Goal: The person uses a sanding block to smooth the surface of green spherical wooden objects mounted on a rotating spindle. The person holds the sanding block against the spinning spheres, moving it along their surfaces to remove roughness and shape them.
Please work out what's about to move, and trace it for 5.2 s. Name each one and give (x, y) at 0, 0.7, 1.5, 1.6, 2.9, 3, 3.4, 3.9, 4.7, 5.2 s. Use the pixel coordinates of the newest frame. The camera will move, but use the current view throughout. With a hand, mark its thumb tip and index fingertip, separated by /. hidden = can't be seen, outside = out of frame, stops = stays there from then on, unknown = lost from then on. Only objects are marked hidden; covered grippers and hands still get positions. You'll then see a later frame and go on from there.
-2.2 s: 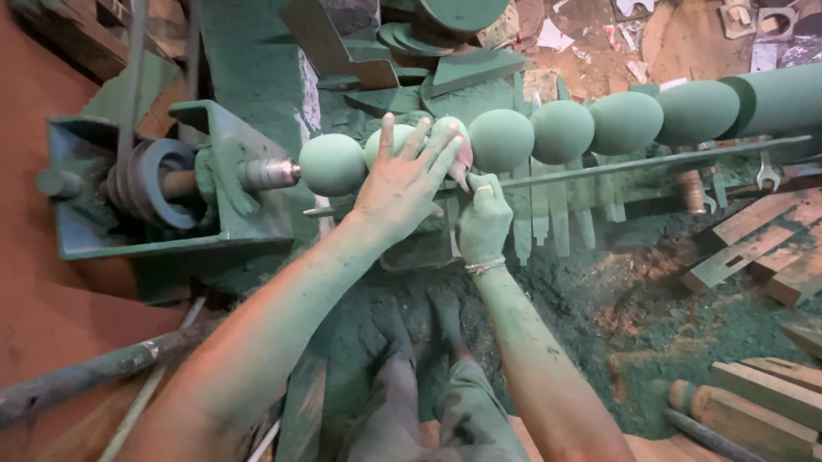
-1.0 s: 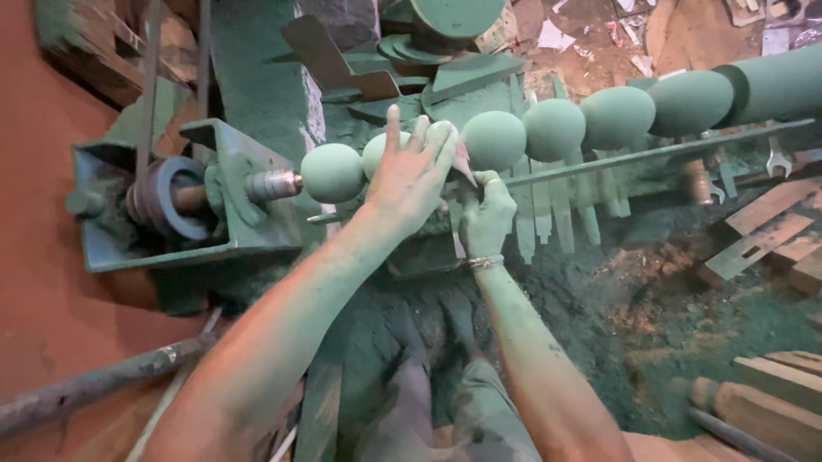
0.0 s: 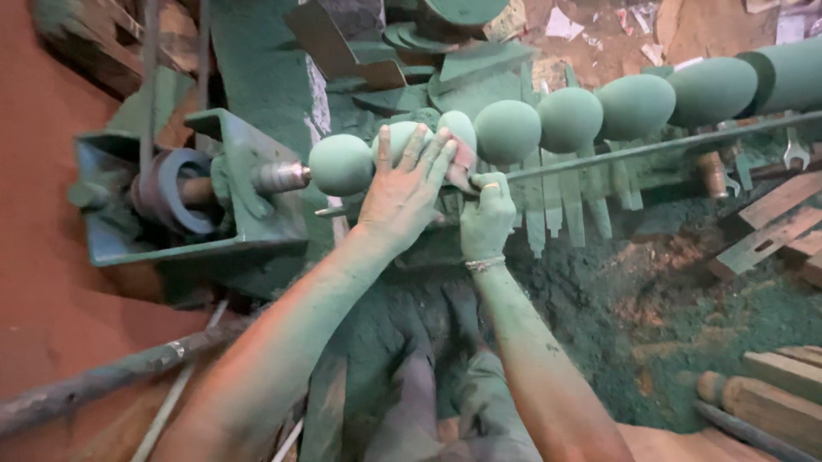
folded reddish-brown sandpaper: (461, 166) (459, 168) (467, 161) (466, 162) (439, 375) (442, 374) (458, 288) (464, 166) (482, 154) (499, 135)
left hand: (437, 221)/(448, 141) (439, 220)/(448, 141) (444, 212)/(455, 136) (444, 216)/(452, 139) (418, 387)/(412, 343) (426, 379)/(425, 350) (437, 299)/(435, 273) (452, 132)/(459, 126) (478, 142)/(479, 120) (484, 122)/(505, 89)
right hand: (475, 196)/(474, 183) (473, 198)/(471, 183) (477, 188)/(479, 176) (478, 190)/(478, 177) (473, 387)/(461, 352) (473, 383)/(460, 350) (468, 322)/(463, 296) (476, 191)/(479, 183) (478, 179)/(491, 178) (500, 171)/(507, 169)

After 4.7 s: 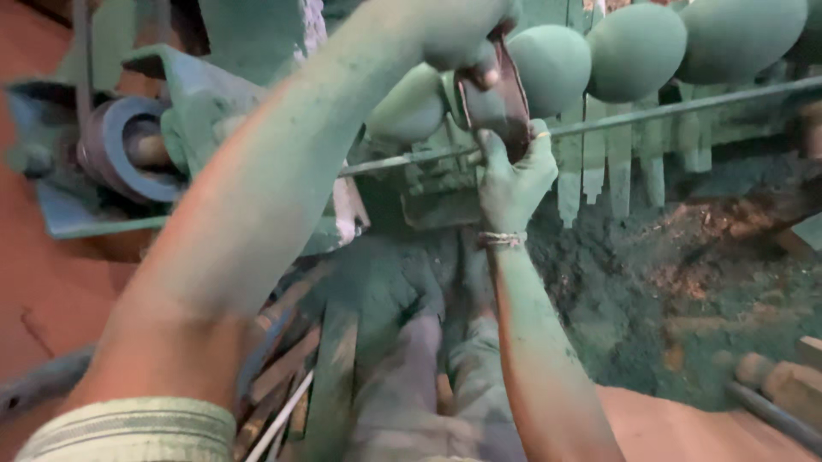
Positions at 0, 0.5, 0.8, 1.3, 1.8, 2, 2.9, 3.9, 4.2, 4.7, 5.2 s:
folded reddish-brown sandpaper: (493, 100) (514, 75) (454, 122) (464, 111) (498, 104) (480, 107) (486, 112) (477, 111) (497, 111) (569, 69) (450, 126)
left hand: (488, 84)/(491, 54) (494, 59)/(524, 9) (434, 82)/(446, 60) (454, 97)/(454, 63) (494, 89)/(504, 49) (476, 86)/(479, 55) (470, 73)/(483, 44) (468, 105)/(477, 67) (491, 103)/(503, 63) (531, 55)/outside (442, 93)/(455, 77)
right hand: (487, 132)/(503, 130) (513, 124)/(522, 121) (464, 147)/(471, 141) (475, 144)/(484, 141) (487, 135)/(504, 133) (482, 139)/(495, 137) (492, 139)/(504, 133) (479, 142)/(493, 142) (486, 141)/(502, 141) (559, 113)/(573, 109) (467, 146)/(466, 138)

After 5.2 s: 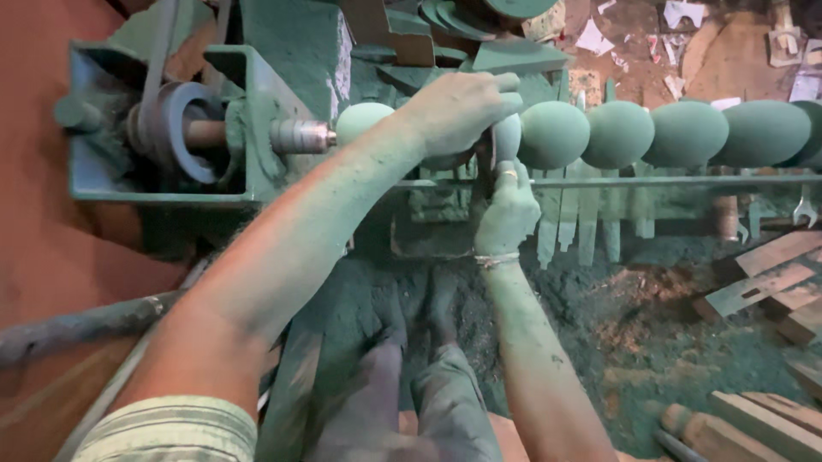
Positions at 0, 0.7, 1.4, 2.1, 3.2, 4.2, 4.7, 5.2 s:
folded reddish-brown sandpaper: (487, 154) (518, 150) (623, 159) (518, 152) (551, 147) (557, 139) (647, 120) (542, 203)
left hand: (487, 125)/(502, 113) (516, 131)/(528, 113) (630, 135)/(660, 95) (525, 114)/(525, 115) (545, 133)/(556, 112) (555, 141)/(569, 116) (574, 120)/(575, 79) (526, 231)/(516, 246)
right hand: (495, 175)/(497, 167) (504, 172)/(523, 174) (607, 183)/(616, 175) (515, 179)/(527, 171) (544, 168)/(558, 171) (549, 170)/(563, 179) (637, 167)/(655, 158) (578, 234)/(625, 163)

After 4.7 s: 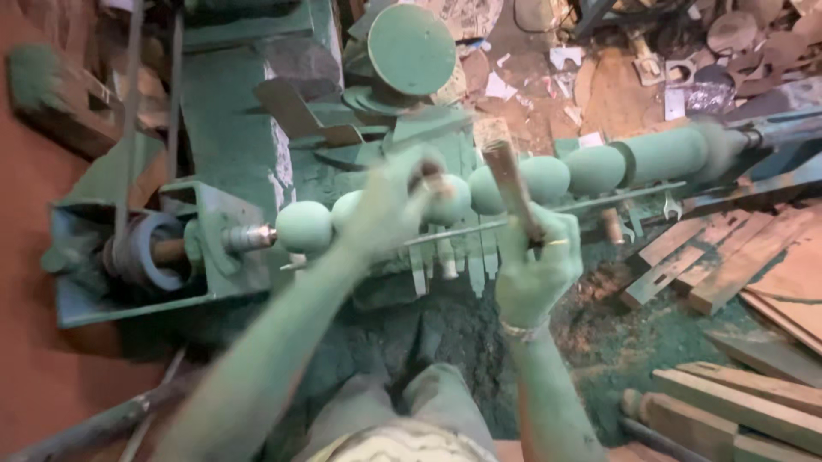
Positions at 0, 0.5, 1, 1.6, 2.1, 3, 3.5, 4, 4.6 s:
folded reddish-brown sandpaper: (510, 184) (451, 253) (441, 281) (436, 295) (447, 201) (461, 205) (471, 201) (441, 200) (498, 146)
left hand: (455, 191)/(455, 157) (438, 278)/(439, 289) (431, 290)/(436, 292) (420, 307)/(423, 278) (453, 173)/(452, 170) (453, 199)/(459, 182) (462, 177)/(467, 171) (441, 178)/(441, 178) (494, 108)/(488, 118)
right hand: (511, 218)/(520, 212) (476, 277)/(495, 221) (468, 292)/(461, 243) (462, 305)/(460, 278) (452, 219)/(463, 217) (458, 226)/(469, 234) (464, 224)/(475, 224) (448, 224)/(453, 220) (497, 175)/(503, 184)

